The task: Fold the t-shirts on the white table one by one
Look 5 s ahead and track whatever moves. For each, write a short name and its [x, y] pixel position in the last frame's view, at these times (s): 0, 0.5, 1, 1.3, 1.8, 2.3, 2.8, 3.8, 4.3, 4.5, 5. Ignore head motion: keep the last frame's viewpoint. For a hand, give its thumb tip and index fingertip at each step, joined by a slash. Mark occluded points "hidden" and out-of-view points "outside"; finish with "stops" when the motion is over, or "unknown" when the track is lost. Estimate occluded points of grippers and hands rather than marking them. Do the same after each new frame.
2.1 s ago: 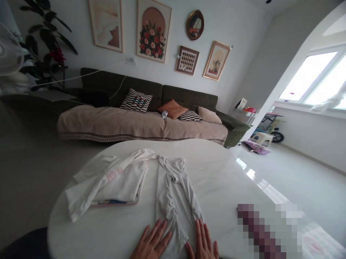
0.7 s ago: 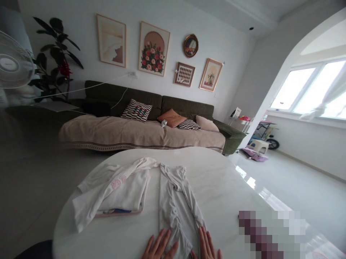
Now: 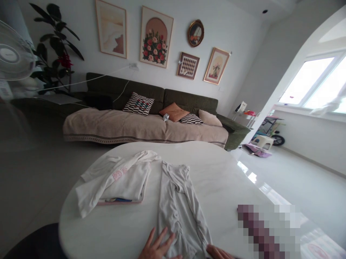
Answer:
grey t-shirt with blue print: [181, 210] [183, 210] [182, 213] [182, 212] [183, 211] [183, 212] [180, 216] [180, 216] [188, 203] [188, 193] [180, 203]
left hand: outside/[182, 257] [173, 184]/[173, 188] [169, 182]/[167, 181] [170, 179]/[170, 179] [171, 179]/[166, 178] [168, 180]/[168, 177] [179, 199]/[176, 186] [160, 251]/[171, 234] [182, 221]/[185, 211] [199, 257]/[200, 246] [160, 209]/[164, 201]

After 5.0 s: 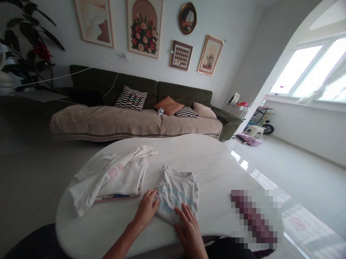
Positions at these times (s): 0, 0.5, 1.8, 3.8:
grey t-shirt with blue print: [177, 194] [178, 205] [180, 204] [179, 206]
left hand: [158, 201]/[161, 194] [165, 178]/[164, 181] [170, 183]/[168, 181] [165, 200]/[163, 186]
right hand: [180, 223]/[178, 209] [191, 181]/[191, 184] [193, 183]/[192, 181] [178, 210]/[185, 197]

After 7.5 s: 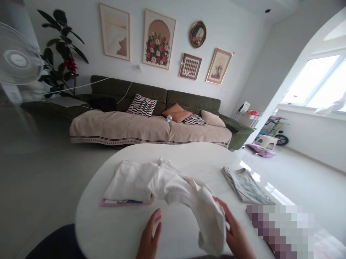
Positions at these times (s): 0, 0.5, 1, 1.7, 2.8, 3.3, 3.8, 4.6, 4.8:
white t-shirt with pink print: [187, 194] [191, 220] [207, 243] [196, 201] [195, 218] [195, 195] [196, 181] [197, 189] [195, 187]
left hand: [157, 224]/[160, 212] [175, 216]/[168, 203] [152, 186]/[150, 177] [155, 196]/[147, 186] unknown
right hand: [217, 219]/[210, 206] outside/[216, 240] [273, 219]/[269, 221] [250, 245]/[253, 243] [196, 244]/[188, 242] [196, 199]/[189, 185] [234, 194]/[233, 194] [242, 228]/[239, 216] [241, 218]/[239, 218]

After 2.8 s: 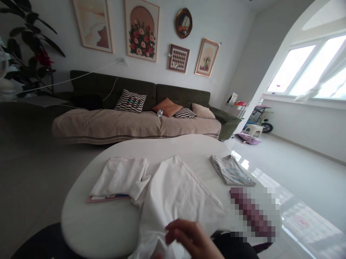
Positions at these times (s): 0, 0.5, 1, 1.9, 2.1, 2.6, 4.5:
white t-shirt with pink print: [176, 201] [179, 182] [180, 169] [183, 177] [181, 175] [182, 161] [191, 164]
right hand: [176, 223]/[170, 224] [184, 186]/[178, 175] [217, 178]/[217, 178] [223, 206]/[221, 196] [223, 198]/[222, 198] unknown

